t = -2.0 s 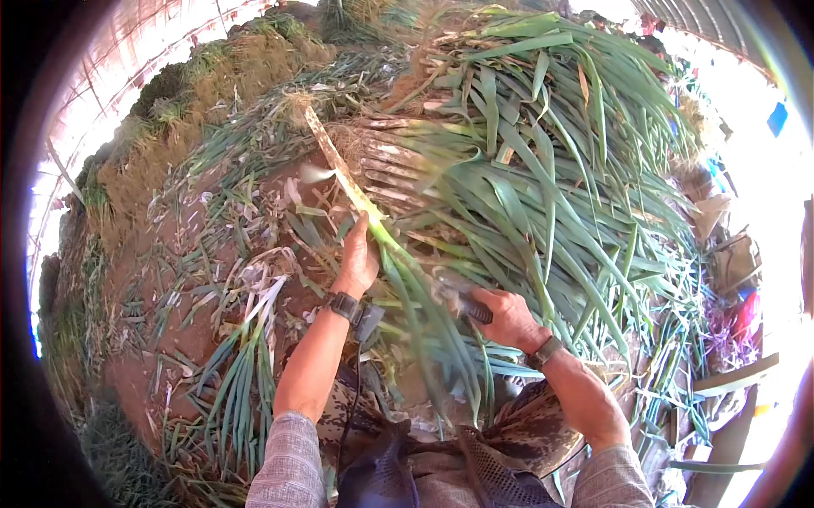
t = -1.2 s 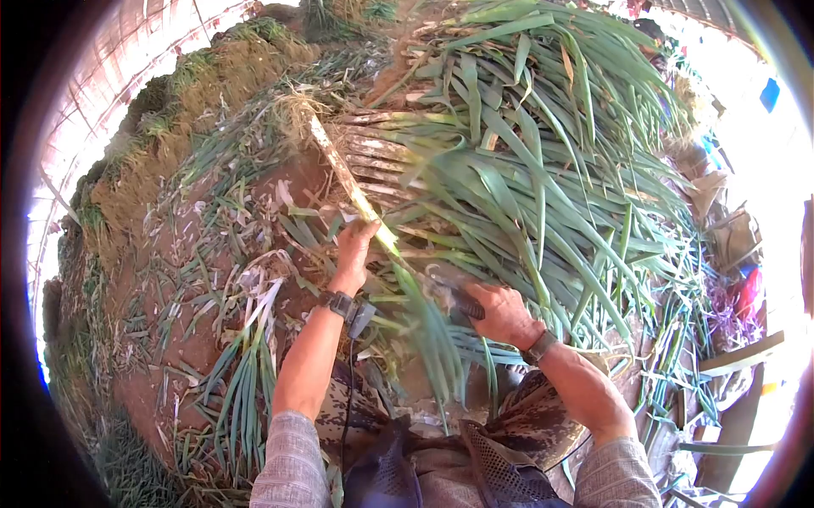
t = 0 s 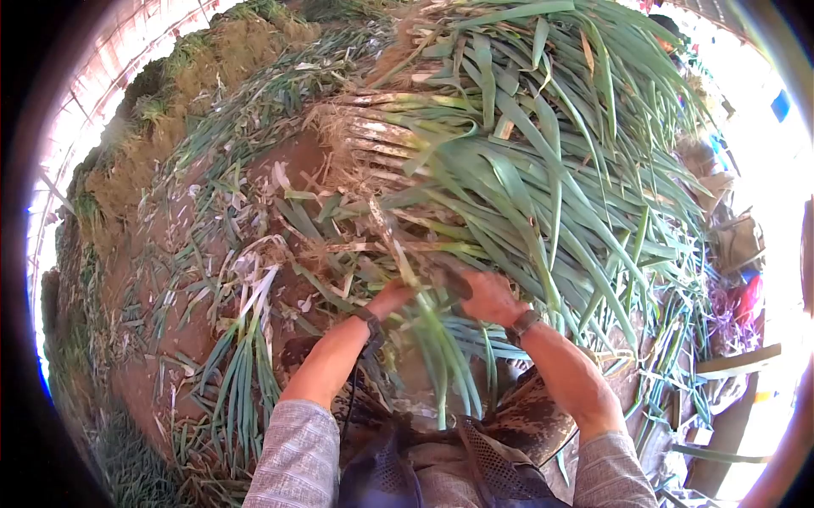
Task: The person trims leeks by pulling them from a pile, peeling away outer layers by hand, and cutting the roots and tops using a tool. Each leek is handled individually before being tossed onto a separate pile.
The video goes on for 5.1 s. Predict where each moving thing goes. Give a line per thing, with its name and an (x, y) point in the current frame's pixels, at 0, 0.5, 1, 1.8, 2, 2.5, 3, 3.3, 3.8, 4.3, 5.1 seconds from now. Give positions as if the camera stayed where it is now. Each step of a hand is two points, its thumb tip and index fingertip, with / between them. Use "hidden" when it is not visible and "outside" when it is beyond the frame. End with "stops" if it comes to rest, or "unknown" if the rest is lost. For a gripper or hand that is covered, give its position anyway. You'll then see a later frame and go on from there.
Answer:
black-handled air peeling gun: (448, 278) (426, 253) (456, 298) (450, 282) (451, 277) (449, 265) (446, 257) (435, 268) (408, 268) (408, 279) (454, 284)
long leek with bushy roots: (417, 292) (415, 289) (388, 256) (402, 244) (403, 248) (418, 258) (412, 278) (392, 286) (368, 306) (348, 308) (211, 286)
left hand: (417, 284)/(419, 284) (418, 285)/(420, 286) (373, 234)/(377, 230) (370, 206)/(384, 216) (369, 202)/(380, 210) (393, 211)/(398, 217) (389, 226)/(399, 234) (386, 233)/(392, 240) (374, 275)/(381, 271) (346, 268)/(350, 270) (225, 260)/(221, 262)
right hand: (459, 290)/(450, 265) (440, 270)/(439, 248) (469, 310)/(460, 287) (463, 293)/(449, 259) (463, 293)/(452, 257) (467, 287)/(464, 260) (462, 278)/(462, 252) (456, 282)/(453, 256) (429, 283)/(427, 256) (434, 290)/(422, 267) (473, 301)/(469, 278)

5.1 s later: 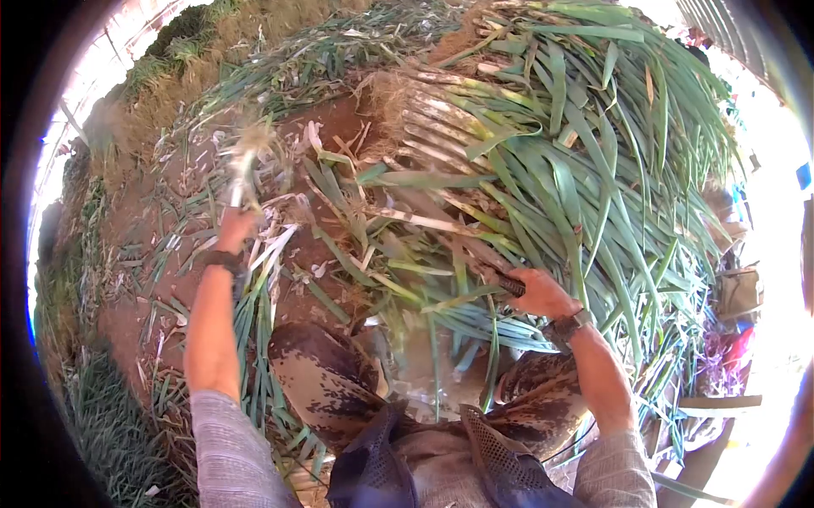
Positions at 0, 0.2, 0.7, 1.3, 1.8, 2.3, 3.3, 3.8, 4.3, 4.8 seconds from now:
black-handled air peeling gun: (493, 274) (483, 261) (477, 246) (449, 251) (437, 259) (435, 260) (484, 279) (475, 293) (468, 276) (467, 265)
long leek with bushy roots: (232, 235) (260, 242) stops
leek with thick yellow-green neck: (471, 235) (471, 235) (471, 235) (462, 235) (457, 242) (452, 244) (394, 240) (387, 241) (380, 235) (352, 221)
left hand: (252, 209)/(245, 212) (354, 220)/(349, 222) (417, 218)/(422, 211) (416, 215)/(418, 218) (412, 225)/(415, 221) (402, 220)/(404, 223) (324, 189)/(348, 193) (339, 200)/(347, 204) (333, 193)/(357, 192) (303, 181)/(316, 181)
right hand: (510, 295)/(508, 272) (498, 280)/(496, 259) (491, 266)/(487, 242) (466, 263)/(459, 240) (460, 267)/(450, 245) (455, 273)/(450, 246) (500, 299)/(495, 272) (500, 298)/(492, 279) (488, 289)/(481, 268) (487, 284)/(481, 261)

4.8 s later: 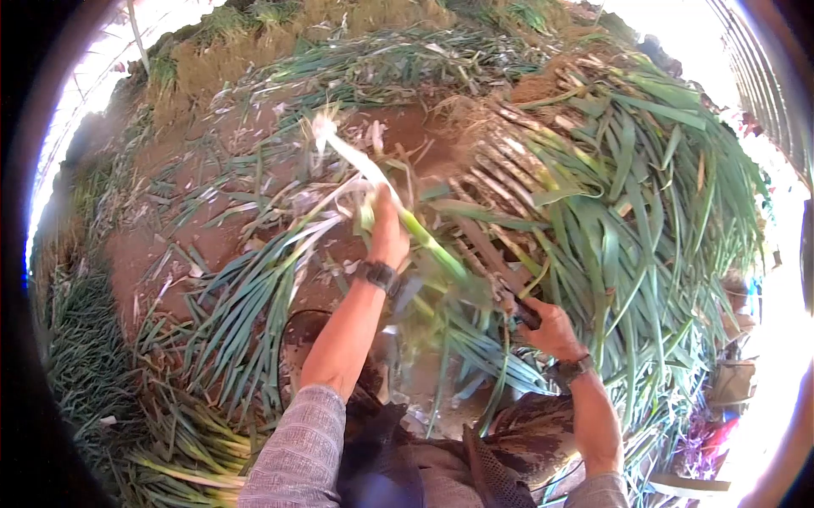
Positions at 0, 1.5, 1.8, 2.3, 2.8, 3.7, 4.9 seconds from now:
black-handled air peeling gun: (509, 300) (527, 346) (523, 348) (515, 325) (486, 282) (456, 278) (474, 305)
slender leek with blue-green leaves: hidden (430, 315) (432, 309) (432, 278) (444, 287) (432, 300) (417, 258)
left hand: (380, 179)/(391, 182) (417, 295)/(414, 299) (416, 289)/(418, 292) (405, 242)/(423, 251) (423, 239)/(447, 264) (419, 260)/(447, 282) (391, 220)/(414, 220)
right hand: (522, 322)/(522, 300) (540, 360)/(540, 344) (534, 364)/(534, 349) (526, 341)/(528, 322) (496, 308)/(501, 283) (470, 295)/(474, 266) (489, 324)/(491, 301)

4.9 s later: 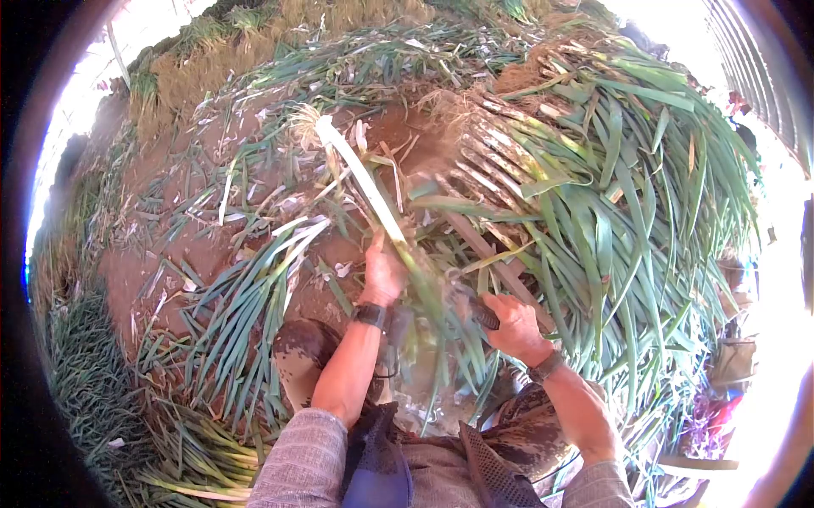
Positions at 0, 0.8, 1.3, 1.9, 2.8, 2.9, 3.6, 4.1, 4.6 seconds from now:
black-handled air peeling gun: (468, 302) (470, 316) (517, 308) (565, 301) (584, 318) (583, 318) (581, 286) (561, 308) (467, 271)
slender leek with blue-green leaves: (407, 258) (367, 244) (231, 194) hidden hidden hidden hidden hidden hidden
left hand: (379, 222)/(401, 220) (336, 195)/(353, 203) (270, 154)/(261, 152) (484, 269)/(481, 269) (458, 430)/(448, 431) (449, 438)/(440, 437) (451, 391)/(438, 394) (471, 240)/(460, 250) (327, 242)/(323, 245)
right hand: (485, 320)/(485, 297) (487, 331)/(484, 307) (529, 328)/(534, 303) (565, 323)/(571, 304) (592, 344)/(599, 325) (592, 341)/(597, 321) (587, 311)/(594, 291) (565, 339)/(574, 317) (468, 287)/(476, 271)

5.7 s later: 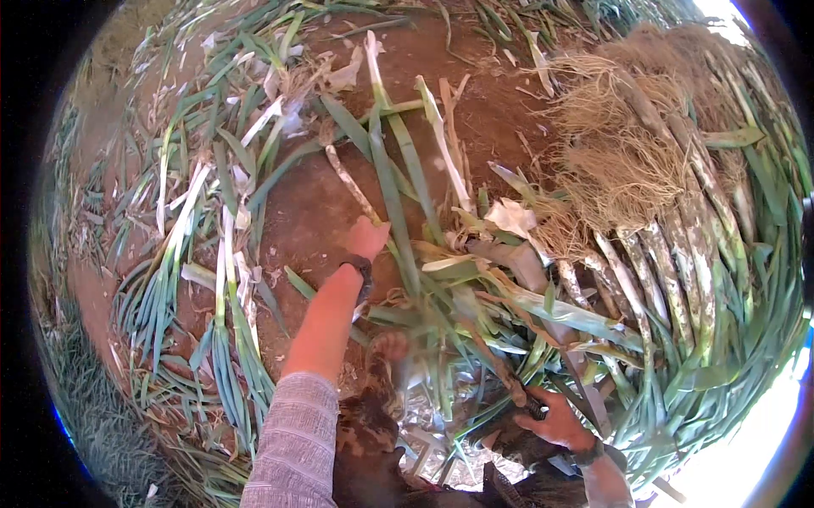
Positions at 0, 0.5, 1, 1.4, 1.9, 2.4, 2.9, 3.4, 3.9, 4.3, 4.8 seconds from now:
black-handled air peeling gun: (516, 390) (511, 404) (595, 441) (603, 492) outside (589, 483) (594, 473) (591, 467) (592, 476) (599, 460) (604, 452)
leek with mud-speckled stalk: (388, 241) (395, 249) (517, 295) (589, 348) (605, 385) (557, 365) (576, 361) (571, 369) (566, 363) (565, 359) (552, 373)
left hand: (383, 221)/(369, 226) (383, 212)/(391, 210) (590, 267)/(586, 267) (655, 363)/(648, 360) (663, 419)/(661, 406) (593, 376)/(592, 371) (608, 358)/(612, 358) (602, 364)/(603, 358) (598, 354)/(600, 352) (586, 360)/(587, 359) (569, 370)/(569, 371)
right hand: (514, 419)/(522, 388) (513, 428)/(517, 401) (575, 469)/(596, 434) outside/(617, 490) outside (589, 496)/(603, 480) (595, 480)/(609, 472) (591, 479)/(605, 464) (595, 484)/(606, 471) (597, 475)/(610, 461) (603, 467)/(613, 448)

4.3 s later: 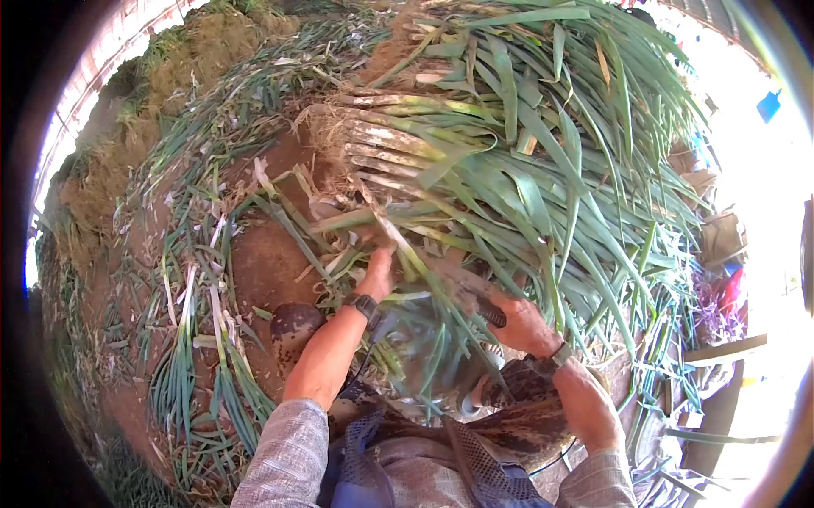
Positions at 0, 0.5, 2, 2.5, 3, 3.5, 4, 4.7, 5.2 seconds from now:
black-handled air peeling gun: (471, 301) (446, 281) (445, 262) (435, 262) (426, 242) (434, 257) (471, 267) (475, 262) (440, 251)
leek with mud-speckled stalk: (412, 258) (418, 277) (377, 287) (380, 280) (380, 262) (389, 284) (418, 289) (426, 269) (425, 269)
left hand: (395, 236)/(408, 240) (398, 254)/(413, 260) (363, 237)/(370, 232) (354, 214)/(356, 209) (359, 207)/(368, 213) (375, 231)/(380, 235) (407, 231)/(414, 233) (385, 205)/(398, 204) (377, 208)/(385, 206)
right hand: (491, 320)/(489, 299) (465, 298)/(459, 276) (464, 286)/(461, 261) (457, 282)/(459, 260) (440, 262)/(440, 239) (458, 272)/(455, 256) (481, 281)/(490, 269) (488, 283)/(491, 259) (448, 264)/(455, 243)

